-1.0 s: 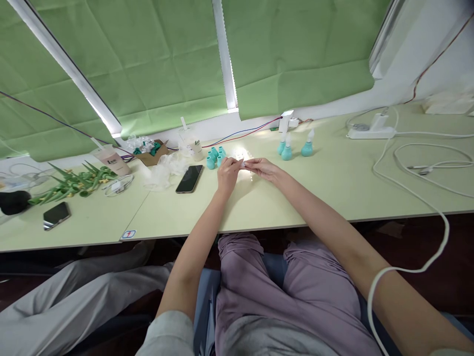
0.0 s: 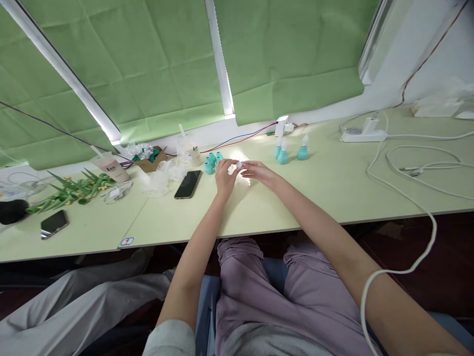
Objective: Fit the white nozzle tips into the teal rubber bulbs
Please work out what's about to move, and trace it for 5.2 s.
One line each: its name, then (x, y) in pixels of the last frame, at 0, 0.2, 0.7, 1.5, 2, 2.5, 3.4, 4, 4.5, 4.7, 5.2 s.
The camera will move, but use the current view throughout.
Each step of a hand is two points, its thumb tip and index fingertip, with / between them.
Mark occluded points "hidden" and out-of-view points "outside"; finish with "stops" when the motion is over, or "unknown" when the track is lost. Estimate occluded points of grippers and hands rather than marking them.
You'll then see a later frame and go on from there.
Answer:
white nozzle tip: (239, 165) (240, 166) (241, 163) (238, 166) (237, 165) (239, 165) (250, 161) (245, 163) (241, 165) (242, 168) (244, 171)
left hand: (240, 165)/(239, 164) (241, 165)/(239, 164) (241, 165)/(239, 161) (243, 167)/(240, 165) (241, 164)/(237, 165) (241, 165)/(238, 162) (233, 177)/(229, 170) (241, 169)/(242, 164) (239, 168)/(237, 167) (240, 170)/(239, 168) (245, 172)/(243, 172)
right hand: (242, 165)/(238, 165) (241, 167)/(239, 166) (243, 164)/(241, 164) (240, 167)/(239, 167) (239, 169)/(238, 167) (241, 166)/(238, 164) (250, 157)/(248, 158) (248, 158)/(245, 159) (240, 166)/(241, 165) (239, 169)/(242, 168) (240, 174)/(243, 172)

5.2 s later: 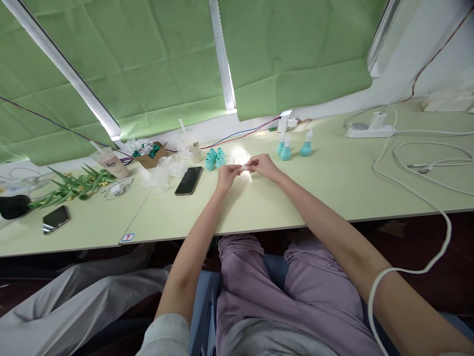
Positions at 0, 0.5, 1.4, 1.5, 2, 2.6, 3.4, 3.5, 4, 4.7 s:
white nozzle tip: (245, 167) (238, 160) (224, 166) (224, 166) (228, 162) (234, 161) (239, 161) stops
left hand: (246, 168)/(244, 168) (235, 157)/(238, 162) (219, 159)/(217, 157) (220, 158)/(217, 156) (229, 159)/(226, 159) (234, 157)/(238, 161) (237, 161)/(242, 164) (237, 162)/(242, 164) (239, 163)/(243, 160) (240, 166)/(243, 161)
right hand: (242, 170)/(244, 168) (245, 157)/(244, 154) (237, 166)/(238, 168) (235, 163)/(236, 165) (233, 160)/(234, 160) (235, 160)/(234, 161) (240, 162)/(238, 158) stops

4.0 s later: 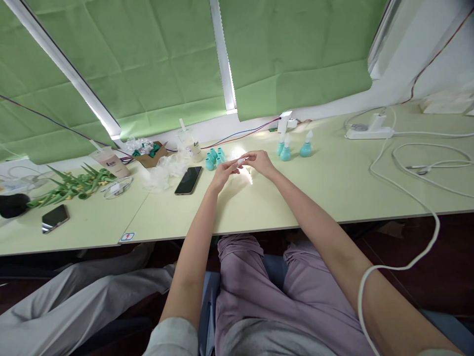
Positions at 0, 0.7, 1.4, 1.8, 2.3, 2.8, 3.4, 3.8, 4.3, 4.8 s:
white nozzle tip: (241, 161) (241, 162) (240, 164) (239, 164) (239, 164) (239, 163) (238, 162) (238, 163) (246, 152) (246, 153)
left hand: (239, 163)/(242, 160) (240, 166)/(242, 162) (239, 163)/(242, 162) (239, 163)/(242, 162) (239, 164)/(241, 163) (239, 164)/(242, 161) (240, 167)/(238, 155) (241, 167)/(239, 158) (228, 169)/(224, 160) (225, 172)/(223, 161)
right hand: (241, 163)/(239, 160) (240, 165)/(238, 162) (239, 165)/(238, 162) (240, 165)/(238, 162) (239, 165)/(237, 163) (239, 165)/(237, 162) (240, 160)/(237, 160) (238, 163)/(239, 163) (247, 151)/(246, 149) (245, 152)/(245, 150)

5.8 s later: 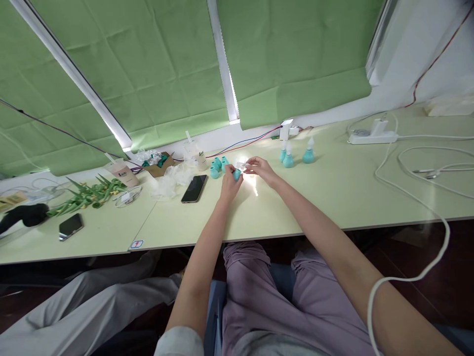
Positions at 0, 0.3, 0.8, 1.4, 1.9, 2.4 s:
white nozzle tip: (243, 167) (241, 168) (242, 171) (248, 173) (250, 177) (252, 178)
teal rubber bulb: (236, 175) (236, 176) (238, 175) (243, 179) (248, 182) (248, 181)
left hand: (240, 175)/(234, 170) (240, 175)/(235, 166) (242, 176)/(239, 166) (247, 181)/(249, 168) (256, 182)/(249, 164) (254, 181)/(254, 179)
right hand: (243, 165)/(247, 164) (244, 167)/(242, 165) (243, 173)/(243, 170) (248, 178)/(244, 177) (254, 178)/(248, 175) (256, 179)/(251, 175)

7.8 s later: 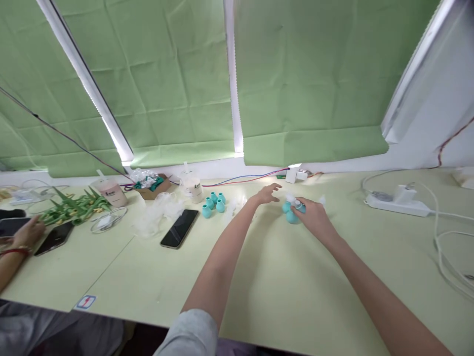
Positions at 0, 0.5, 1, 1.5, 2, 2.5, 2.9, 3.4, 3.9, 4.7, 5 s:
white nozzle tip: (293, 201) (289, 203) (278, 182) (272, 184) (279, 186) (282, 189) stops
teal rubber bulb: (300, 208) (299, 211) (281, 188) (274, 192) (280, 193) (281, 196) (278, 196) (276, 199) stops
teal bulb with white nozzle: hidden hidden (316, 212) (316, 212) (316, 212) (316, 212) (316, 212) (316, 212) (316, 212) (321, 206) (304, 185)
teal bulb with white nozzle: (287, 206) (286, 207) (263, 186) stops
teal bulb with white nozzle: (292, 215) (292, 215) (273, 190) stops
left hand: (279, 202)/(281, 190) (287, 208)/(289, 203) (265, 191)/(265, 185) (266, 191)/(267, 186) (262, 194)/(262, 185) (262, 192)/(261, 185) (259, 190)/(259, 186) (231, 180)/(234, 176) (195, 206)/(201, 204) stops
right hand: (292, 206)/(291, 202) (290, 212)/(291, 202) (278, 190)/(281, 182) (271, 191)/(274, 187) (276, 191)/(281, 190) (276, 195)/(282, 195) (272, 196)/(278, 196) (269, 202)/(280, 194) (271, 205)/(282, 195) (309, 207)/(320, 198) (295, 188)/(296, 185)

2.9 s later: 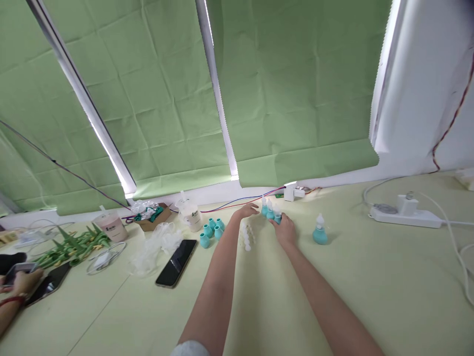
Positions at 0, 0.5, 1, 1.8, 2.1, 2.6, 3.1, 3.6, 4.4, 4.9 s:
teal bulb with white nozzle: (320, 233) (320, 233) (320, 233) (324, 227) (303, 205) (278, 203) (276, 206) (278, 207) (273, 210) (273, 210)
left hand: (258, 213)/(259, 209) (228, 205)/(231, 201) (193, 236)/(200, 233) (197, 234)/(204, 232) (197, 234)/(203, 232) (197, 231)/(203, 229) (198, 232)/(204, 230) (198, 233)/(204, 231) (194, 234)/(197, 225) (207, 242)/(211, 234)
right hand: (272, 219)/(278, 218) (270, 225)/(281, 216) (273, 229)/(283, 216) (310, 229)/(321, 218) (294, 209)/(295, 205) (272, 204)/(276, 201) (272, 211)/(274, 201) (275, 215)/(277, 200) (278, 227)/(277, 221) (244, 248)/(244, 244)

